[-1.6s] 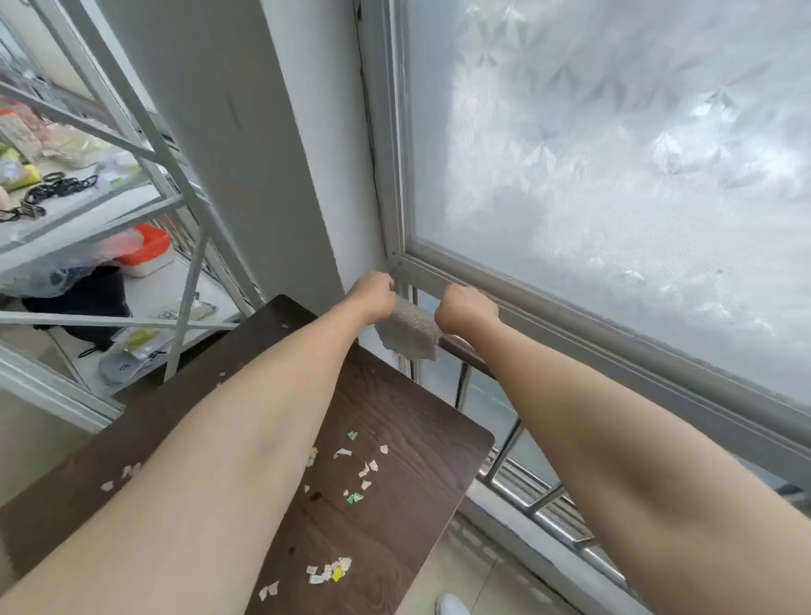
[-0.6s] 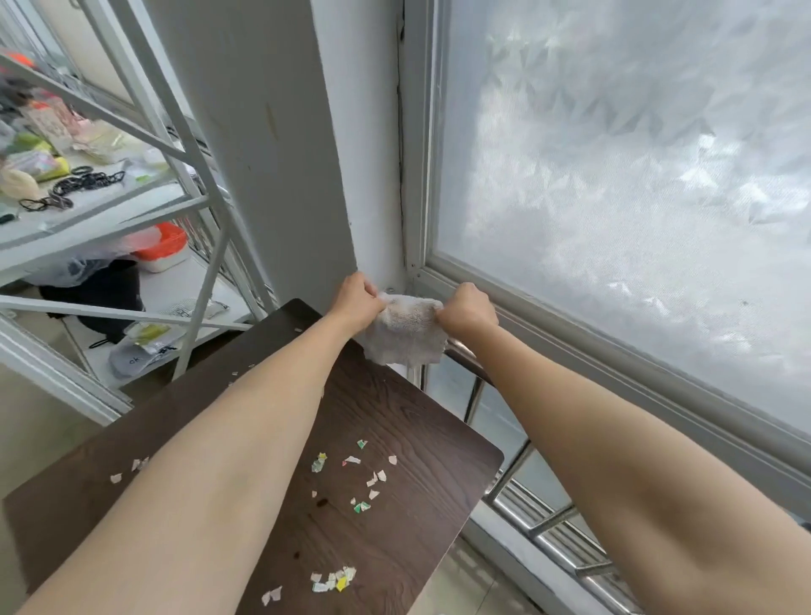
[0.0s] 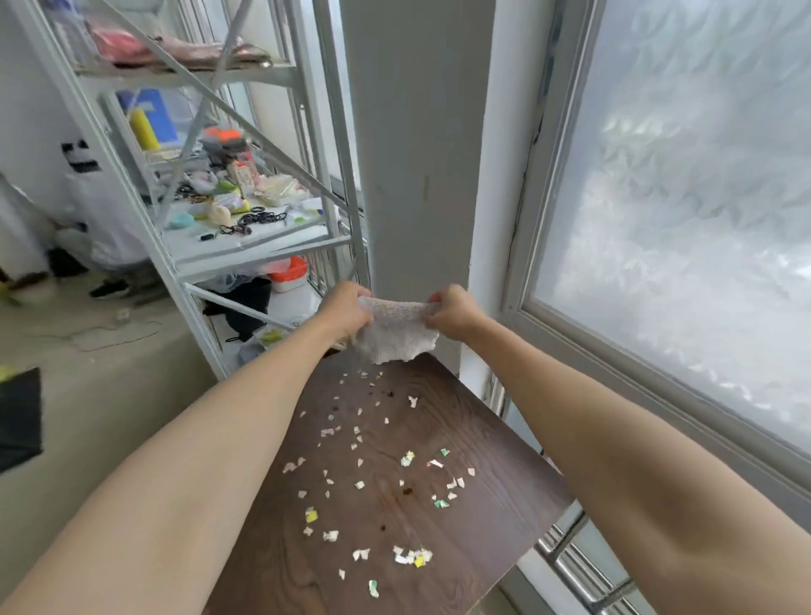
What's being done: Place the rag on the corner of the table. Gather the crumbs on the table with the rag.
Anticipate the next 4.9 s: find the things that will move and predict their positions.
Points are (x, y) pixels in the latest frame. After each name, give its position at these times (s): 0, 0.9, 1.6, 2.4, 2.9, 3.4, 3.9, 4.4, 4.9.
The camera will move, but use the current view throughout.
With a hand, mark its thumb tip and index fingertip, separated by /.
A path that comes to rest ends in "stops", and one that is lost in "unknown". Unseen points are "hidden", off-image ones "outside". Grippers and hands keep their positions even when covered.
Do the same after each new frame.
white rag: (397, 328) (340, 327) (362, 323) (367, 382) (386, 340) (391, 341) (331, 397) (343, 367) (298, 430)
colorful paper crumbs: (378, 482) (378, 482) (378, 482) (378, 482) (378, 482) (378, 482) (357, 501) (354, 488) (346, 496)
left hand: (369, 320)/(378, 313) (316, 329)/(315, 286) (340, 323)/(340, 309) (351, 381)/(348, 376) (338, 391)/(335, 383) (253, 441)/(248, 428) (249, 457)/(238, 447) (218, 489)/(214, 475) (219, 491)/(214, 475)
right hand: (435, 320)/(428, 325) (355, 298)/(375, 279) (381, 329)/(385, 321) (370, 378)/(378, 383) (395, 344)/(399, 340) (401, 346)/(397, 340) (352, 400)/(345, 397) (359, 371)/(358, 365) (317, 420)/(303, 419)

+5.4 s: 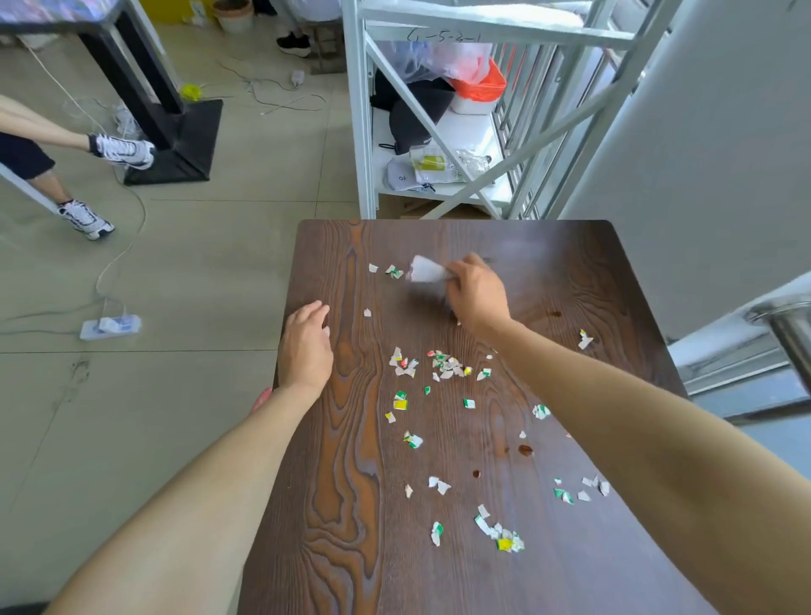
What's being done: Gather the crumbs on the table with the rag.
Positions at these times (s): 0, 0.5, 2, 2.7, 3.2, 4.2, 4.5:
white rag: (431, 271) (368, 269) (471, 382) (543, 336) (471, 384) (507, 418) (633, 437)
colorful paper crumbs: (450, 406) (434, 402) (446, 434) (461, 429) (453, 439) (454, 439) (463, 441)
left hand: (321, 327)/(322, 306) (321, 329)/(320, 304) (394, 326)/(395, 303) (397, 323)/(396, 303) (392, 332)/(395, 306) (385, 356)/(395, 329) (377, 367)/(385, 339)
right hand: (455, 276)/(445, 275) (394, 267)/(376, 260) (507, 375)/(478, 367) (568, 366)/(552, 334) (504, 390)/(483, 369) (542, 431)/(520, 405) (651, 449)/(646, 425)

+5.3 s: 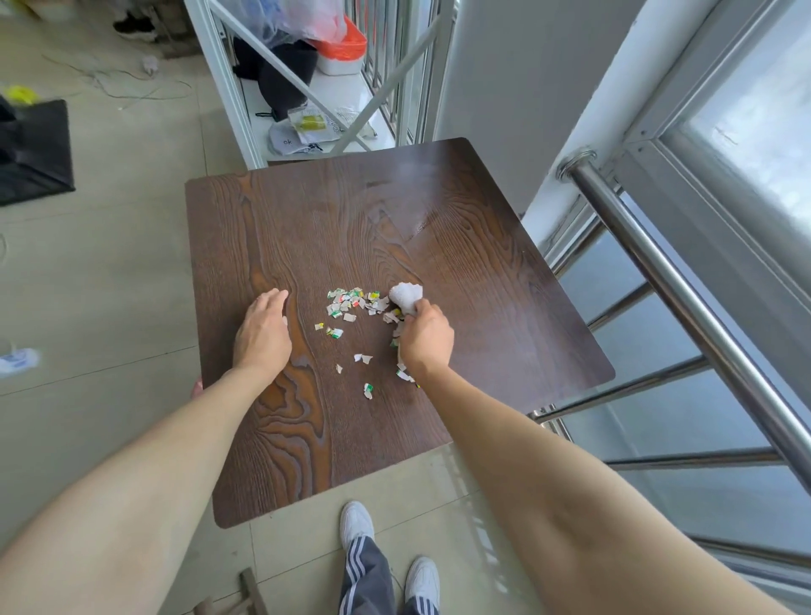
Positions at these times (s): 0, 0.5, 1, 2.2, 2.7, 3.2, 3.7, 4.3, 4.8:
white rag: (407, 299) (455, 313) (408, 328) (372, 355) (329, 295) (400, 261) (334, 254) (251, 253) (222, 284)
colorful paper crumbs: (367, 320) (371, 325) (361, 321) (335, 316) (315, 289) (318, 286) (307, 290) (233, 298) (237, 307)
left hand: (278, 315)/(280, 289) (283, 331)/(283, 305) (271, 349)/(273, 322) (270, 385)/(263, 357) (271, 383)/(262, 355) (263, 363)/(251, 335) (267, 357)/(251, 327) stops
right hand: (416, 318)/(416, 313) (472, 317)/(466, 317) (413, 349)/(412, 344) (373, 371)/(385, 357) (315, 313)/(337, 302) (400, 273)/(415, 264) (342, 278)/(344, 254) (275, 255)/(262, 242) (248, 267)/(222, 272)

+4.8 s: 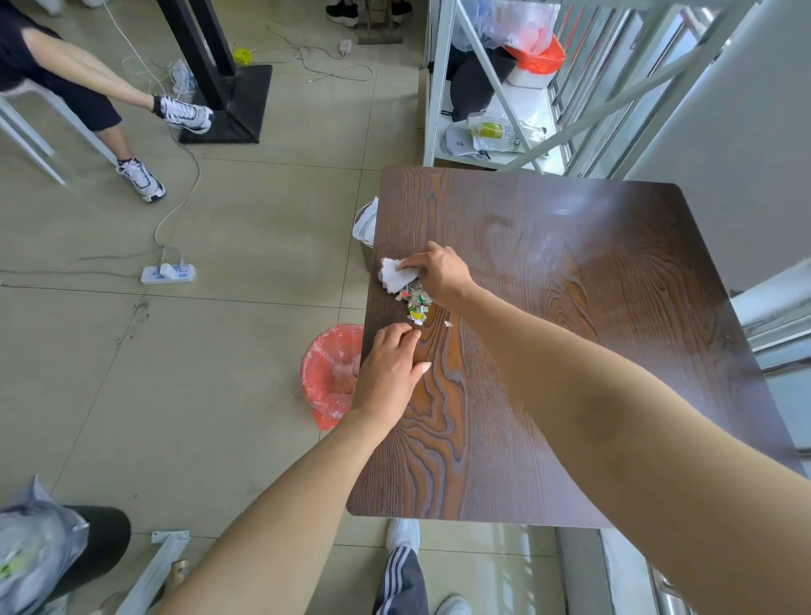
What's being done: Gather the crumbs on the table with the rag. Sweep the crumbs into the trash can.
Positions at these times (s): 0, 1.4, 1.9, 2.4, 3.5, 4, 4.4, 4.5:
white rag: (399, 274) (411, 276) (513, 264) (456, 273) (349, 262) (321, 272) stops
colorful paper crumbs: (416, 303) (395, 302) (393, 298) (393, 298) (347, 378) (352, 383) stops
left hand: (426, 361)/(414, 330) (416, 388)/(402, 354) (416, 387)/(403, 354) (417, 385)/(407, 353) (397, 372)/(402, 355) unknown
right hand: (430, 265)/(401, 263) (432, 300)/(426, 277) (534, 282)/(526, 259) (468, 298)/(465, 271) (363, 285)/(363, 257) (340, 280)/(337, 267) (327, 276)/(337, 269) (330, 276)/(341, 267)

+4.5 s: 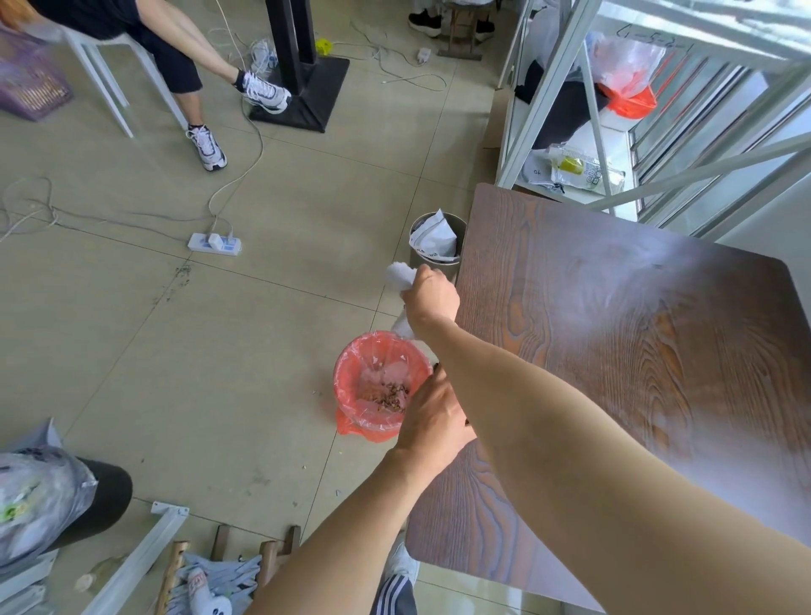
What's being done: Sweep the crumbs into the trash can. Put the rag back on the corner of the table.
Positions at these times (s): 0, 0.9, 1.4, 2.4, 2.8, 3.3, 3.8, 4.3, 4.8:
white rag: (402, 284) (422, 299) (423, 286) (435, 304) (440, 302) (443, 296) (517, 274) (782, 281) outside
left hand: (478, 430)/(474, 386) (465, 365)/(466, 361) (422, 298)/(414, 297) (407, 286)/(416, 284) (398, 288)/(403, 289) (417, 282)/(423, 292) (505, 269)/(516, 269) (753, 259)/(749, 252) outside
right hand: (411, 287)/(422, 281) (431, 278)/(437, 283) (433, 278)/(438, 292) (453, 288)/(456, 301) (466, 290)/(457, 297) (457, 271)/(455, 289) (551, 228)/(547, 268) outside/(796, 302) outside

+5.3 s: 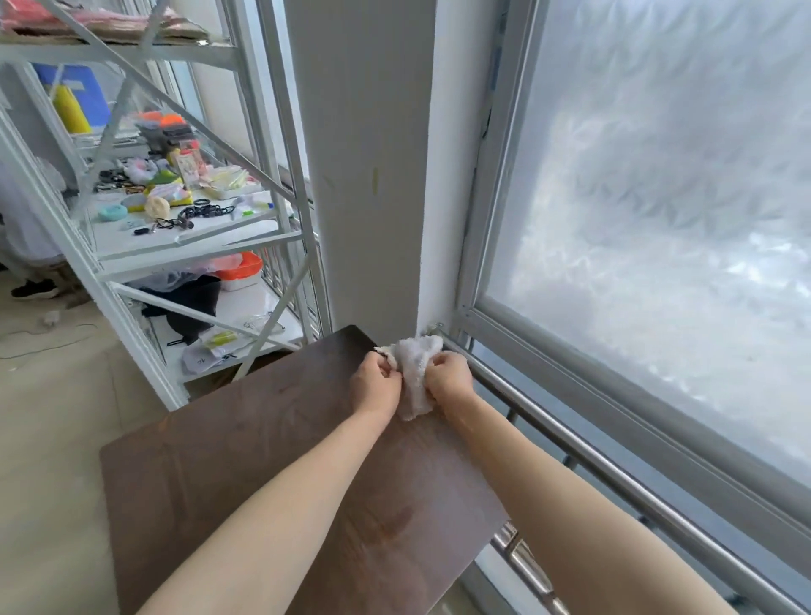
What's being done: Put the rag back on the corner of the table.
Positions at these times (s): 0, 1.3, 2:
white rag: (414, 372) (462, 361) (467, 356)
left hand: (395, 375)/(395, 373) (439, 367)/(427, 345) (458, 355)/(462, 341)
right hand: (433, 368)/(426, 373) (492, 361)/(484, 363) (480, 353)/(477, 347)

